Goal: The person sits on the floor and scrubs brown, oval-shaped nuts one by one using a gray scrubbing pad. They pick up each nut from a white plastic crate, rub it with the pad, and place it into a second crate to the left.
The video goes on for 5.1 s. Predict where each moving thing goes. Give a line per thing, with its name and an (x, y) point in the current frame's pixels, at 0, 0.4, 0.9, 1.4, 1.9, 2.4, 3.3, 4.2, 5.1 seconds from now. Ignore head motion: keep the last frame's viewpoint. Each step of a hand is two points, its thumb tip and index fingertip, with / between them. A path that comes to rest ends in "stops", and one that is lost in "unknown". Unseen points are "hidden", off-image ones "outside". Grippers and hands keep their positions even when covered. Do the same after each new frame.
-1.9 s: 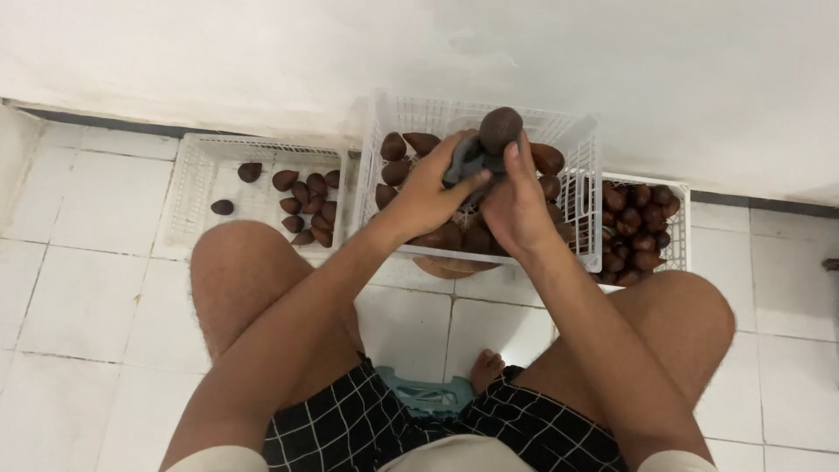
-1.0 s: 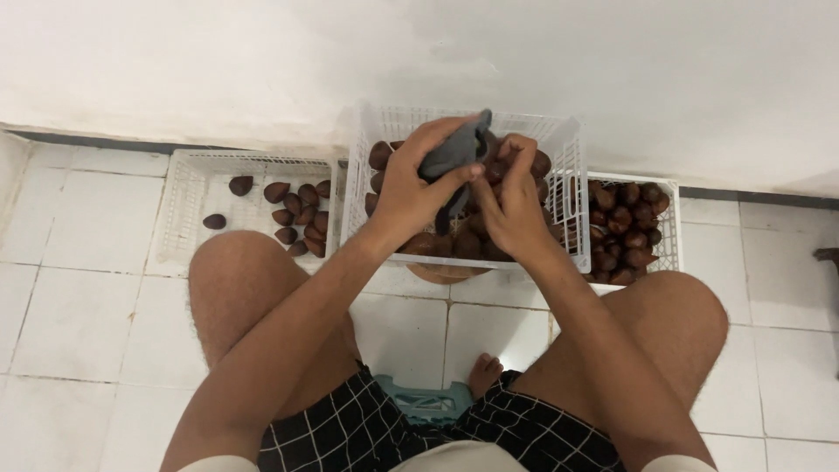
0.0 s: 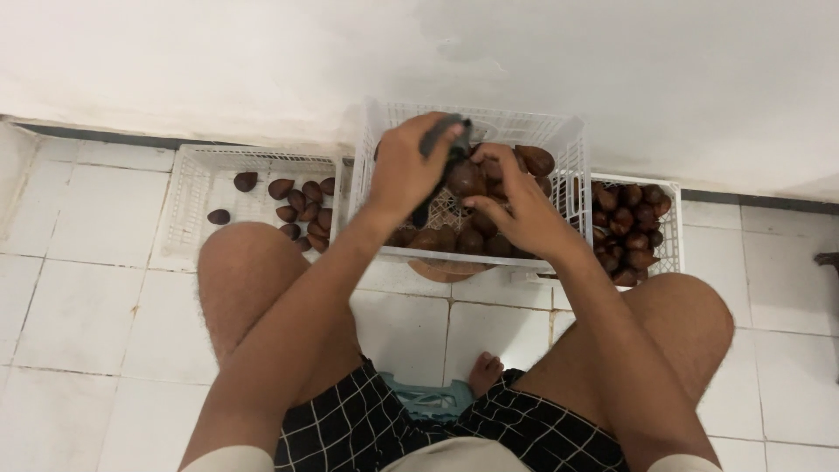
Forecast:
gray scrubbing cloth: (442, 151) (458, 165) (457, 155) (463, 169) (496, 245) (500, 224) (471, 134) (462, 129) (478, 142)
brown oval fruit: (465, 178) (484, 173) (483, 155) (521, 119) outside outside (501, 137) (485, 157) (482, 145)
left hand: (465, 132)/(460, 121) (478, 146)/(479, 147) (473, 131)/(468, 124) (474, 127)/(485, 120) (532, 175)/(556, 208) (515, 175)/(526, 171) (487, 123)/(472, 91) (471, 116)/(463, 93) (464, 92)/(491, 104)
right hand: (461, 197)/(469, 154) (469, 187)/(490, 151) (475, 169)/(493, 147) (535, 132)/(537, 99) outside outside (487, 159)/(515, 131) (468, 181)/(471, 147) (477, 168)/(491, 130)

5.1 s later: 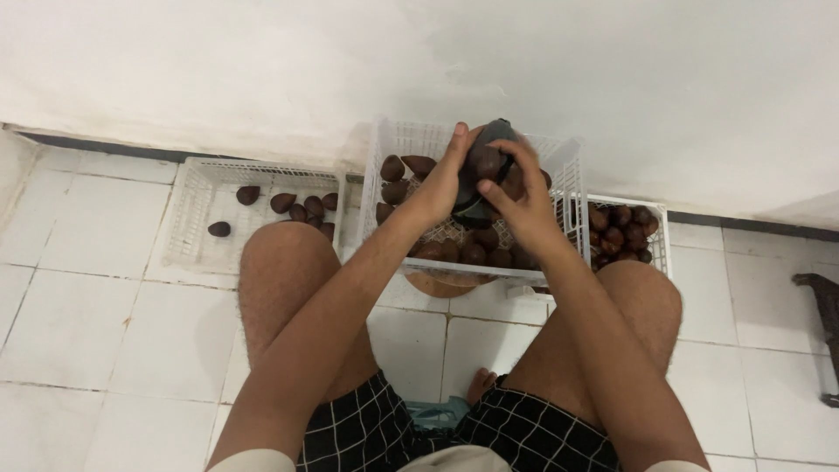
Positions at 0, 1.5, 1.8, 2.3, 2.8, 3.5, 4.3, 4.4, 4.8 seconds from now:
gray scrubbing cloth: (485, 157) (527, 160) (510, 168) (525, 162) (540, 148) (537, 159) (517, 166) (510, 162) (529, 161)
left hand: (477, 110)/(495, 123) (496, 174)/(493, 131) (494, 176)/(493, 134) (501, 176)/(501, 125) (511, 175)/(505, 127) (498, 179)/(493, 132) (485, 181)/(492, 135) (478, 180)/(487, 136) (485, 179)/(490, 131)
right hand: (482, 182)/(495, 148) (508, 155)/(513, 127) (542, 152)/(512, 123) (541, 146)/(520, 124) (552, 134)/(566, 116) (528, 170)/(530, 134) (501, 172)/(506, 142) (508, 159)/(505, 132) (562, 134)/(561, 129)

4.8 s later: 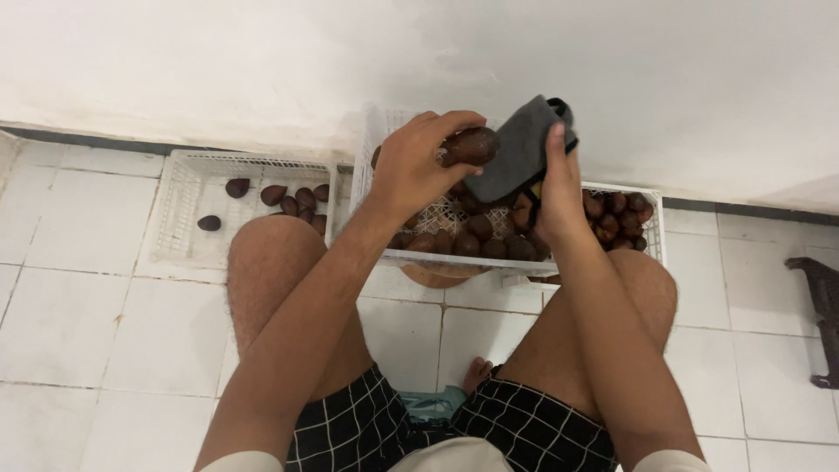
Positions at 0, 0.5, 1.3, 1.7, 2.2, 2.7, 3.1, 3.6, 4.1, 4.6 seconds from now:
gray scrubbing cloth: (522, 149) (516, 147) (515, 147) (533, 147) (519, 148) (519, 162) (528, 172) (546, 184) (537, 183) (517, 166)
brown oval fruit: (473, 146) (468, 146) (486, 139) (492, 128) (486, 139) (488, 143) (492, 145) (503, 160) (493, 169) (476, 156)
left hand: (477, 169)/(481, 119) (476, 173)/(477, 121) (506, 157)/(496, 113) (491, 139)/(495, 114) (483, 136)/(493, 123) (488, 150)/(490, 128) (496, 154)/(496, 128) (520, 177)/(518, 148) (516, 203)/(508, 147) (505, 185)/(487, 134)
right hand: (556, 122)/(555, 116) (509, 133)/(521, 116) (524, 132)/(523, 116) (534, 153)/(526, 124) (539, 145)/(518, 111) (535, 160)/(521, 126) (546, 167)/(543, 134) (560, 182)/(567, 146) (539, 186)/(545, 148) (517, 176)/(512, 133)

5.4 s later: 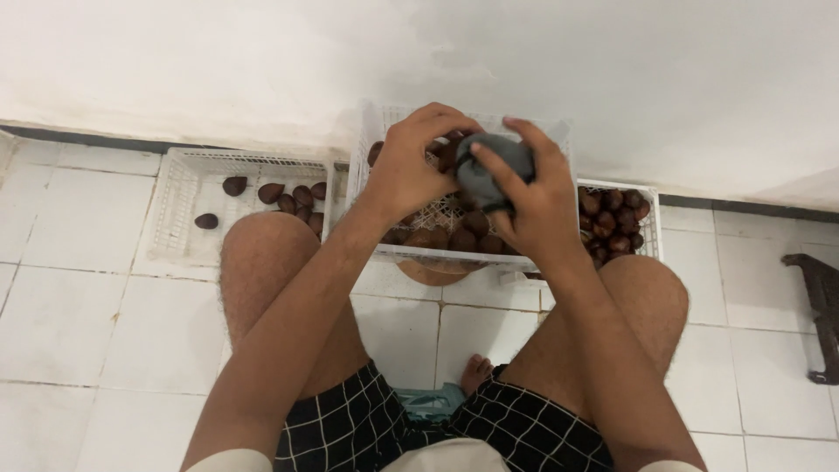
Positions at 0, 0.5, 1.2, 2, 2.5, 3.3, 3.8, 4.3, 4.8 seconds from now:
gray scrubbing cloth: (493, 168) (515, 154) (510, 152) (505, 140) (474, 161) (473, 150) (424, 165) (434, 182) (446, 176)
brown oval fruit: (450, 152) (465, 149) (475, 163) (464, 158) (513, 160) (501, 158) (437, 167) (460, 181) (476, 185)
left hand: (478, 166)/(482, 126) (480, 170)/(478, 125) (493, 194)/(498, 139) (463, 176)/(488, 118) (466, 173)/(474, 136) (490, 153)/(490, 103) (415, 154)/(415, 133) (437, 171)/(439, 135) (445, 176)/(456, 138)
right hand: (485, 184)/(474, 145) (522, 167)/(513, 121) (491, 160)/(528, 110) (478, 164)/(462, 125) (491, 172)/(525, 160) (470, 170)/(491, 133) (440, 185)/(445, 144) (478, 189)/(473, 153) (450, 193)/(476, 158)

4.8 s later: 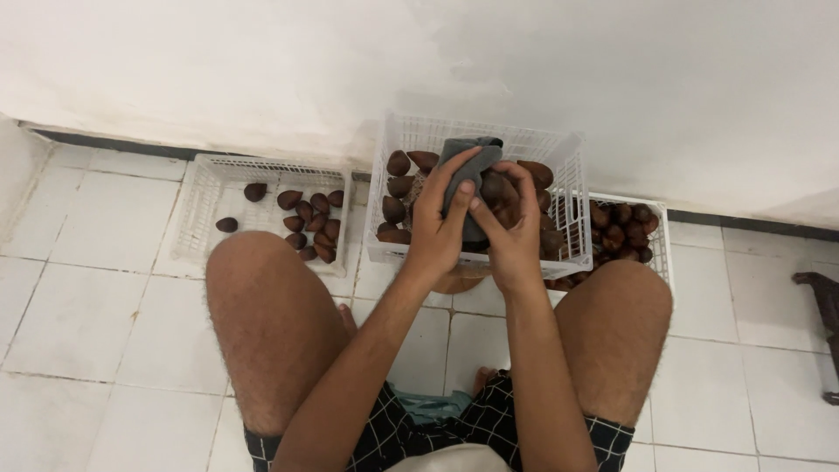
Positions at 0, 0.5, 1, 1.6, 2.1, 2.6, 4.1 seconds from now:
gray scrubbing cloth: (468, 177) (446, 172) (432, 170) (438, 167) (450, 173) (447, 180) (461, 180)
brown oval fruit: (494, 187) (475, 192) (444, 195) (441, 207) (445, 212) (444, 223) (463, 210)
left hand: (467, 176)/(477, 142) (429, 153)/(442, 132) (405, 169)/(424, 140) (396, 167)/(425, 139) (406, 165)/(440, 145) (393, 172)/(433, 148) (413, 177)/(451, 152)
right hand: (470, 193)/(494, 162) (485, 191)/(479, 164) (441, 204)/(436, 171) (445, 220)/(433, 187) (446, 225)/(435, 191) (447, 227)/(438, 200) (461, 221)/(473, 190)

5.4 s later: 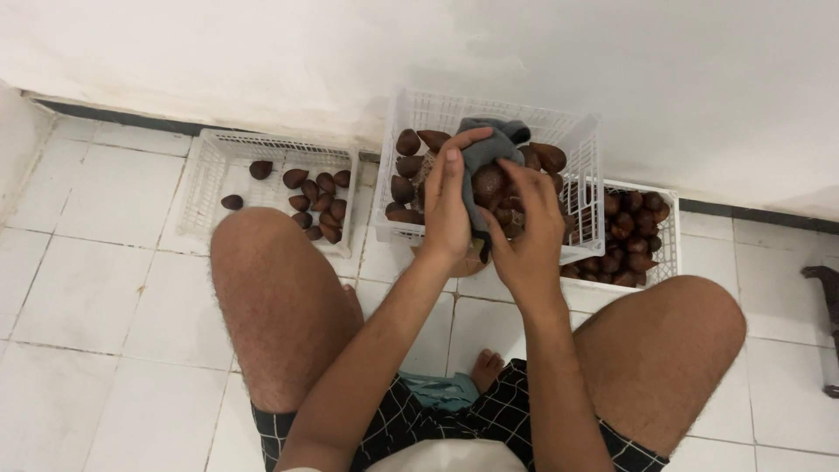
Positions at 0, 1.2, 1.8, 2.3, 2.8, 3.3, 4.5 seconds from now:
gray scrubbing cloth: (486, 157) (478, 152) (454, 158) (378, 166) (296, 184) (243, 207) (221, 224)
brown oval fruit: (490, 182) (484, 186) (470, 185) (377, 198) (323, 206) (313, 205) (346, 248)
left hand: (451, 148)/(489, 126) (433, 144)/(474, 124) (431, 159)/(460, 128) (334, 156)/(376, 140) (246, 191)/(283, 175) (161, 193)/(198, 177) (236, 206)/(221, 208)
right hand: (484, 201)/(500, 155) (488, 198)/(494, 167) (458, 205)/(466, 159) (390, 211)/(373, 171) (320, 218)/(329, 195) (305, 220)/(320, 187) (346, 236)/(339, 235)

